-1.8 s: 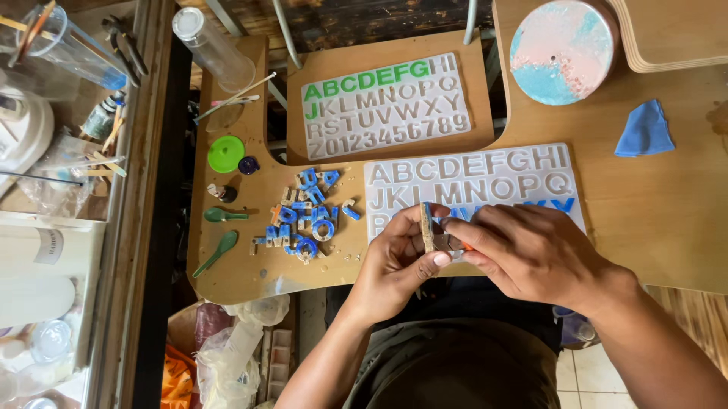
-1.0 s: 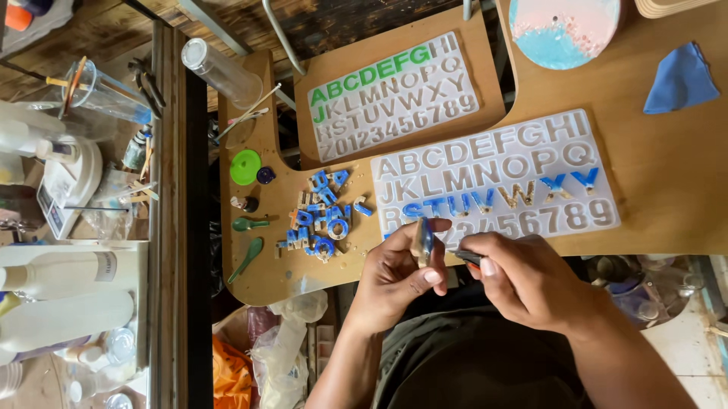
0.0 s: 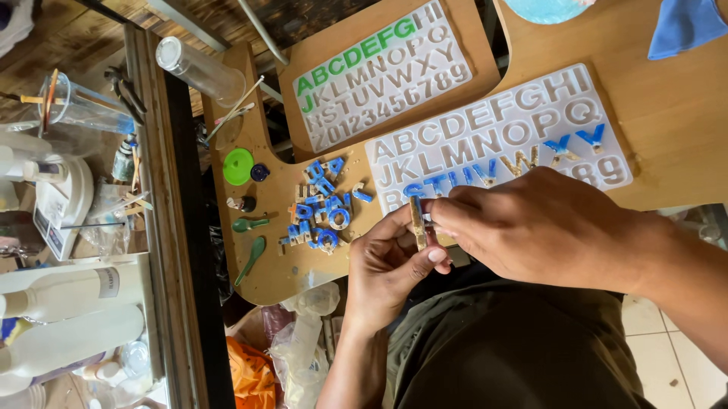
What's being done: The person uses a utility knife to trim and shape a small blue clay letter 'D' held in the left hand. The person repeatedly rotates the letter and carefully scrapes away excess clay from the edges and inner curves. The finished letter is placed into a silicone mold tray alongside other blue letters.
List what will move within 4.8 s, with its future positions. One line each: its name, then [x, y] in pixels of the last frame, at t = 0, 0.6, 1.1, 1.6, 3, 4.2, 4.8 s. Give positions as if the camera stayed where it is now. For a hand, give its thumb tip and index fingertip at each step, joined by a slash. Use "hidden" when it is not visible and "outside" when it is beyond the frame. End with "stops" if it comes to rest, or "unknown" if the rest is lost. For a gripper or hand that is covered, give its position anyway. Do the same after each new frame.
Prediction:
blue and gold resin letter: [417, 222] [416, 219] [418, 222] [421, 225] [444, 238] [448, 244] [449, 254]
orange and black utility knife: hidden hidden hidden [484, 219] [503, 249] [510, 253] [518, 261]
left hand: [441, 254]/[434, 206] [440, 249]/[430, 205] [442, 251]/[436, 210] [424, 262]/[445, 215] [389, 248]/[409, 256] [419, 262]/[417, 261] [432, 288]/[421, 281]
right hand: [459, 231]/[465, 230] [456, 231]/[453, 228] [451, 241]/[451, 237] [459, 264]/[443, 202] [470, 256]/[451, 214] [472, 262]/[458, 213] [475, 275]/[457, 223]

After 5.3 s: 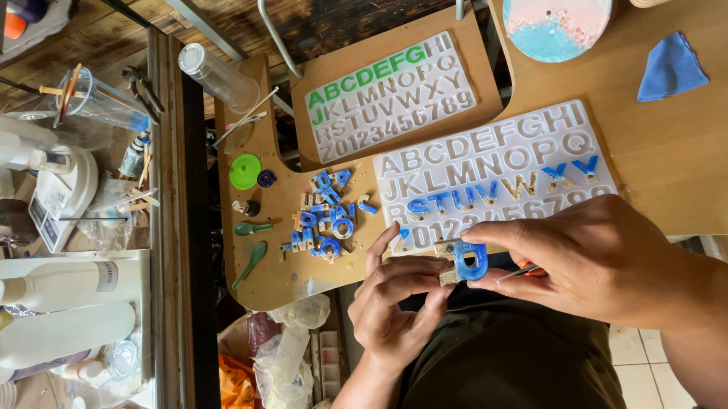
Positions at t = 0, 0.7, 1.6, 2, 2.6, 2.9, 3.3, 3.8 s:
blue and gold resin letter: [463, 261] [462, 265] [444, 264] [447, 268] [459, 276] [459, 277] [463, 284] [459, 286]
orange and black utility knife: [527, 270] [523, 273] [485, 281] [533, 287] [485, 271] [480, 268] hidden hidden
left hand: [448, 284]/[436, 287] [460, 286]/[441, 235] [455, 276]/[433, 254] [450, 281]/[441, 252] [460, 290]/[449, 249] [460, 290]/[449, 250] [463, 294]/[455, 258] [457, 295]/[450, 257]
right hand: [483, 285]/[474, 235] [479, 284]/[468, 238] [513, 289]/[491, 267] [504, 304]/[542, 281] [506, 270]/[506, 265] [497, 266]/[502, 261] [496, 276]/[504, 267] [489, 280]/[503, 268]

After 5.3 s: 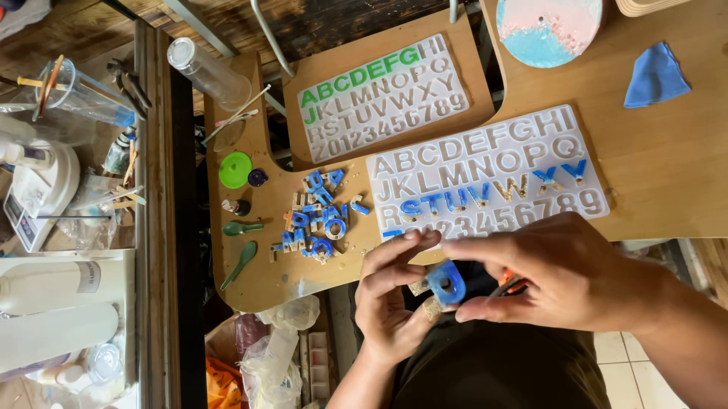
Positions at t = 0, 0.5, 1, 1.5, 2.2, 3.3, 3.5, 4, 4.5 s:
blue and gold resin letter: [441, 285] [453, 284] [455, 286] [457, 293] [461, 288] [465, 277] [469, 281] [444, 266] [456, 264]
orange and black utility knife: [508, 284] [515, 282] [518, 286] [524, 293] [528, 283] [533, 279] [538, 282] [515, 292] [479, 286]
left hand: [435, 303]/[417, 275] [449, 307]/[425, 282] [454, 310]/[439, 292] [457, 318]/[431, 301] [470, 318]/[431, 306] [451, 305]/[441, 291] [462, 309]/[452, 259] [454, 298]/[420, 266] [457, 296]/[436, 256]
right hand: [465, 320]/[452, 247] [475, 308]/[471, 258] [475, 310]/[473, 263] [480, 318]/[472, 267] [488, 306]/[474, 256] [494, 274]/[461, 245] [498, 280]/[463, 254] [502, 304]/[498, 286] [488, 290]/[481, 272]

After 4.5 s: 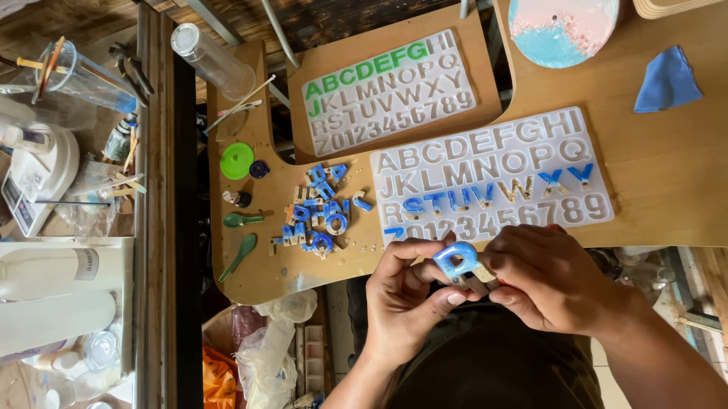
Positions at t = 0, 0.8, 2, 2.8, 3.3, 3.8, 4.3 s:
blue and gold resin letter: [461, 264] [456, 275] [433, 250] [442, 205] [440, 203] [434, 209] [448, 212]
orange and black utility knife: [483, 286] [518, 258] [505, 266] [499, 219] [484, 224] [470, 238] [512, 226]
left hand: [461, 296]/[441, 254] [455, 301]/[434, 260] [439, 275]/[416, 245] [433, 227]/[430, 214] [431, 217]/[431, 219] [423, 212]/[421, 233] [387, 234]/[393, 246]
right hand: [493, 290]/[486, 272] [472, 301]/[478, 271] [467, 297]/[477, 248] [456, 216]/[454, 185] [452, 220]/[462, 196] [438, 226]/[448, 206] [464, 226]/[467, 199]

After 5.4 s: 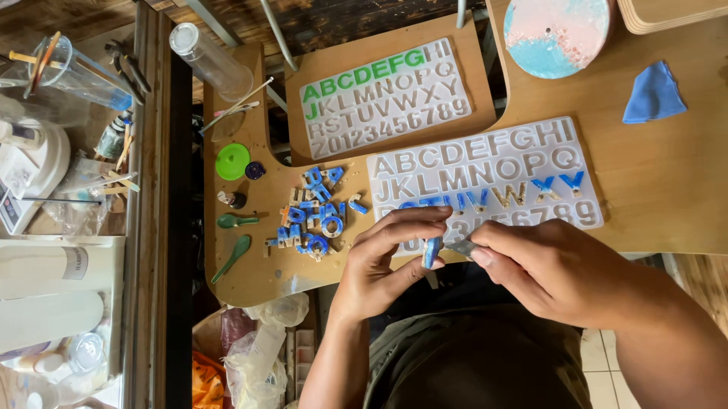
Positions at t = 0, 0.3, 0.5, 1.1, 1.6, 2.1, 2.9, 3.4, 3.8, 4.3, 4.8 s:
orange and black utility knife: [466, 247] [455, 242] [451, 241] [455, 242] [458, 240] [535, 244] [585, 216] [593, 228] [591, 232] [589, 219] [621, 224]
left hand: [436, 260]/[444, 232] [435, 258]/[442, 230] [432, 258]/[443, 230] [428, 261]/[433, 231] [434, 272]/[428, 217] [435, 271]/[434, 222] [429, 270]/[431, 219] [423, 272]/[430, 222] [431, 278]/[431, 229] [430, 275]/[432, 223] [416, 271]/[428, 225]
right hand: [483, 261]/[485, 259] [468, 255]/[472, 255] [467, 255]/[468, 249] [467, 253]/[474, 261] [478, 258]/[468, 238] [459, 272]/[468, 250] [478, 240]/[461, 223] [461, 261]/[466, 240] [462, 264]/[462, 242] [477, 246]/[462, 229] [474, 247]/[476, 232]

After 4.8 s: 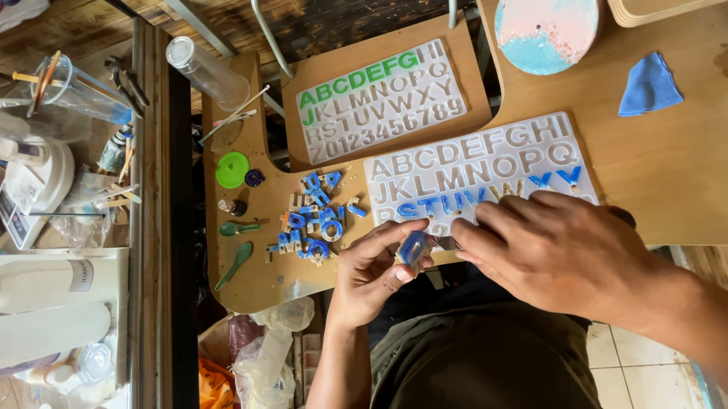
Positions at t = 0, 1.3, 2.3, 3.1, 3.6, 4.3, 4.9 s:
orange and black utility knife: [609, 217] [596, 236] [590, 216] [442, 242] [436, 243] [460, 266] [504, 255]
right hand: [466, 245]/[467, 230] [464, 260]/[453, 248] [470, 240]/[451, 225] [468, 251]/[471, 253] [449, 261]/[458, 257] [467, 275]/[452, 272] [494, 271]/[490, 240]

